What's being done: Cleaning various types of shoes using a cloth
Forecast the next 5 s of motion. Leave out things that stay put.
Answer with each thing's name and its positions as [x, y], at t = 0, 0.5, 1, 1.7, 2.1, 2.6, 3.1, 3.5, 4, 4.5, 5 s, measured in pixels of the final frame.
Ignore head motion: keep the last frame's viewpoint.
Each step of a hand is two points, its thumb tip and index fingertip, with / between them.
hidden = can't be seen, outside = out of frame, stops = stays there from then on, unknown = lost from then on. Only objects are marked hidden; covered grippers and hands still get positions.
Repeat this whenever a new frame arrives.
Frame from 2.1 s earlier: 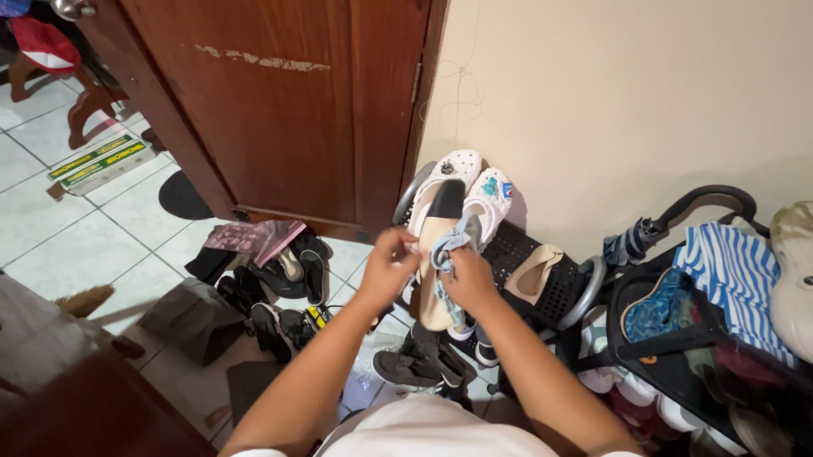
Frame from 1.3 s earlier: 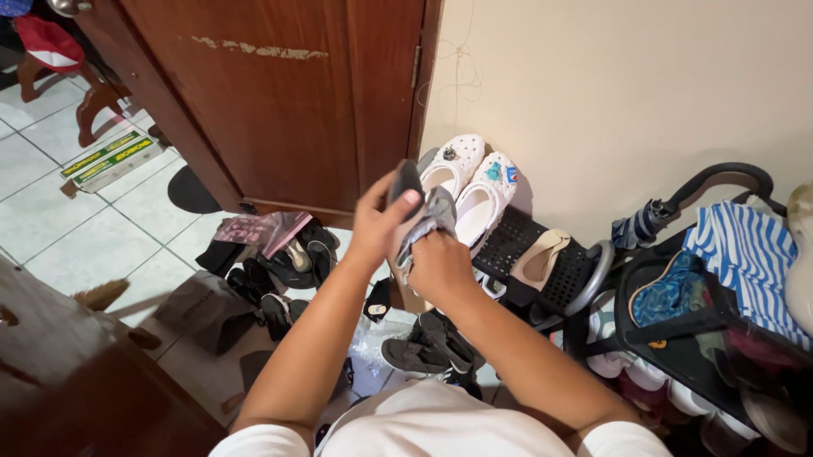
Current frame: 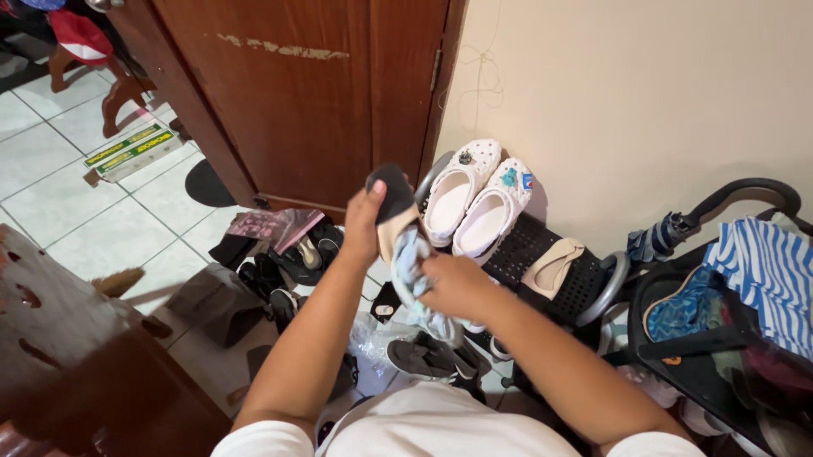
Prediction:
beige flat shoe with black toe cap: [399, 235] [408, 239] [383, 236] [376, 226] [402, 241] [449, 258] [532, 299] [593, 298] [571, 285] [566, 290] [566, 290]
beige flat shoe with black toe cap: [554, 267] [554, 267] [554, 267] [554, 267] [554, 267] [554, 267] [554, 267] [574, 259] [543, 294] [551, 306] [516, 291]
light blue cloth: [419, 279] [445, 322] [469, 303] [450, 317] [467, 314] [499, 338] [524, 366] [567, 342] [547, 338] [509, 334] [475, 324]
left hand: [377, 182]/[403, 181] [399, 192]/[414, 173] [371, 197]/[380, 170] [288, 176]/[324, 170] [317, 201]/[348, 193] [362, 207]/[377, 217] [493, 313]/[491, 310] [543, 307]/[557, 289] [507, 348]/[525, 322] [472, 357]/[485, 354] [439, 351]/[447, 347]
right hand: [416, 297]/[411, 278] [424, 303]/[421, 288] [468, 286]/[471, 251] [468, 294]/[465, 280] [461, 274]/[469, 257] [508, 285]/[492, 288] [560, 336]/[552, 332] [596, 329]/[597, 330] [560, 315]/[576, 315] [511, 332]/[501, 319] [472, 339]/[481, 308]

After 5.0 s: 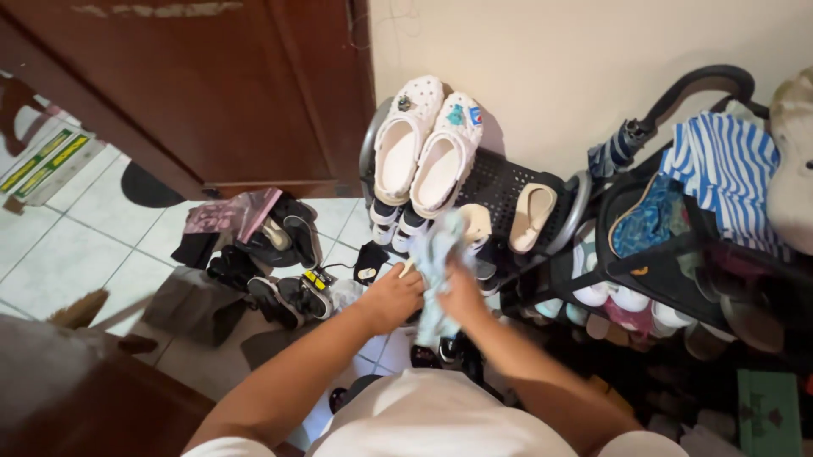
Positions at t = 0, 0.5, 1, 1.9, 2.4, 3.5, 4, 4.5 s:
beige flat shoe with black toe cap: [465, 235] [417, 269] [409, 255] [341, 278] [368, 264] [334, 273] [350, 234] [332, 229]
light blue cloth: [438, 273] [458, 270] [441, 273] [475, 272] [405, 240] [418, 261] [451, 228] [404, 296]
left hand: [405, 310]/[414, 304] [381, 323]/[403, 312] [379, 311]/[396, 305] [386, 317]/[369, 270] [331, 238]/[339, 235] [341, 232]/[345, 210] [319, 230]/[326, 206] [291, 222]/[290, 202]
right hand: [439, 287]/[440, 256] [462, 265]/[460, 257] [451, 266]/[445, 259] [441, 263]/[432, 252] [415, 237]/[415, 207] [423, 256]/[415, 231] [458, 225]/[461, 204] [398, 291]/[398, 267]

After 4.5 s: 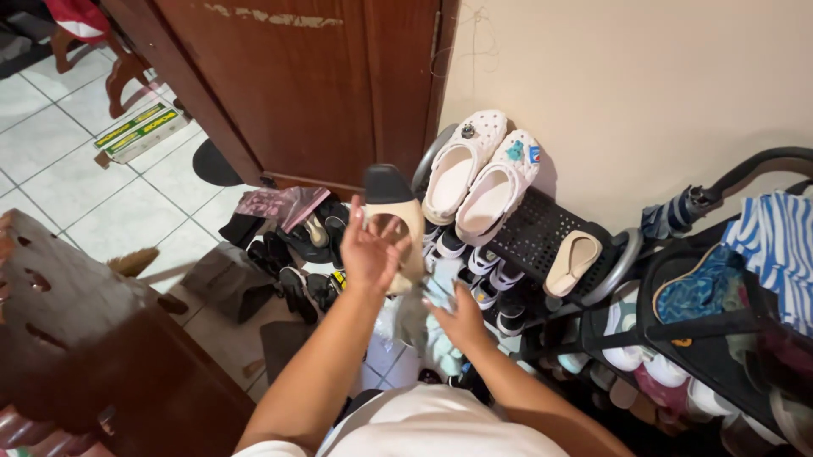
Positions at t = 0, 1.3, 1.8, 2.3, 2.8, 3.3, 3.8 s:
beige flat shoe with black toe cap: [394, 228] [399, 261] [424, 247] [376, 242] [404, 249] [398, 261] [399, 237]
light blue cloth: [440, 311] [449, 264] [439, 257] [457, 327] [423, 256] [422, 266] [429, 237]
left hand: [360, 213]/[359, 196] [351, 202]/[409, 212] [402, 209]/[441, 221] [324, 187]/[385, 191] [373, 198]/[422, 210] [367, 203]/[416, 211] [364, 197]/[398, 200]
right hand: [435, 305]/[439, 282] [448, 288]/[451, 264] [420, 268]/[425, 259] [452, 310]/[442, 293] [422, 278]/[416, 260] [421, 269]/[412, 260] [414, 261]/[412, 249]

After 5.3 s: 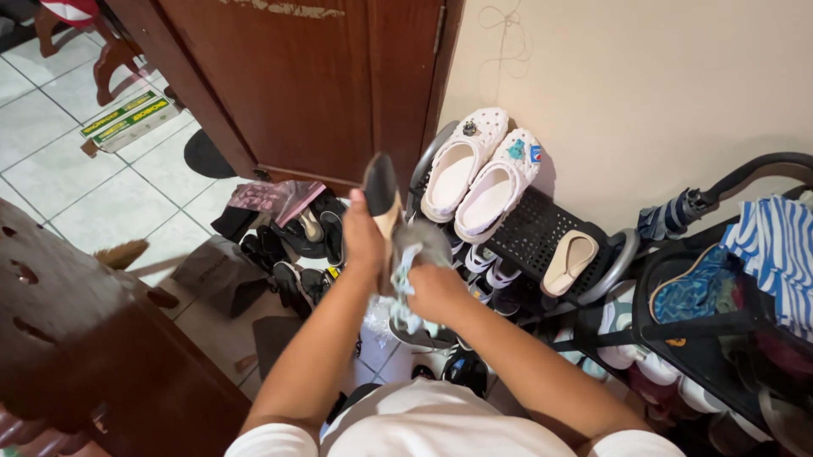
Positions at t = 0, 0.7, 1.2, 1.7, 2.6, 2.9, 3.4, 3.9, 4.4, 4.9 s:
beige flat shoe with black toe cap: [570, 260] [570, 260] [570, 260] [570, 260] [594, 250] [565, 260] [567, 272] [555, 274] [540, 334] hidden
beige flat shoe with black toe cap: [385, 222] [388, 226] [416, 231] [471, 253] [517, 266] [534, 259] [526, 271] [509, 269] [510, 333] [528, 319]
light blue cloth: [417, 269] [444, 346] [444, 352] [467, 380] [528, 312] [516, 323] [497, 369] [494, 399] [509, 411] [530, 373]
left hand: [352, 192]/[387, 192] [337, 182]/[393, 172] [347, 181]/[412, 168] [490, 297]/[495, 281] [513, 268]/[508, 272] [526, 274]/[517, 266] [531, 283]/[509, 286] [522, 284]/[519, 287] [514, 355]/[507, 340] [531, 316]/[528, 318]
right hand: [409, 296]/[412, 285] [437, 322]/[424, 302] [451, 295]/[429, 304] [487, 340]/[473, 328] [563, 290]/[551, 287] [539, 299]/[520, 295] [528, 329]/[514, 327] [517, 344]/[490, 352] [515, 353]/[501, 362] [534, 323]/[528, 333]

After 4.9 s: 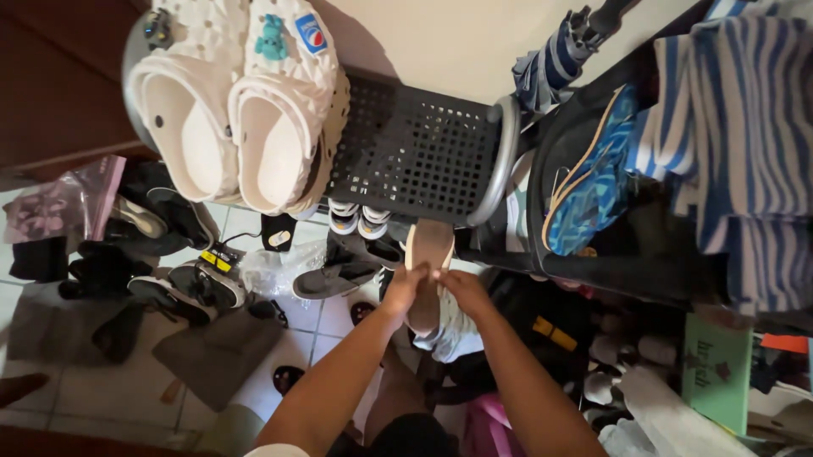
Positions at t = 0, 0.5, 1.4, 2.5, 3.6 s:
beige flat shoe with black toe cap: [428, 273] [435, 248] [434, 234] [433, 221] [437, 226]
light blue cloth: [452, 330] [433, 320] [420, 275] [419, 258] [518, 310]
left hand: [428, 271]/[428, 269] [426, 222]/[427, 215] [420, 202]/[425, 200] [425, 178]/[420, 167] [473, 287]/[470, 286]
right hand: [437, 273]/[436, 282] [432, 279]/[431, 274] [443, 241]/[440, 237] [425, 225]/[442, 221] [502, 316]/[511, 304]

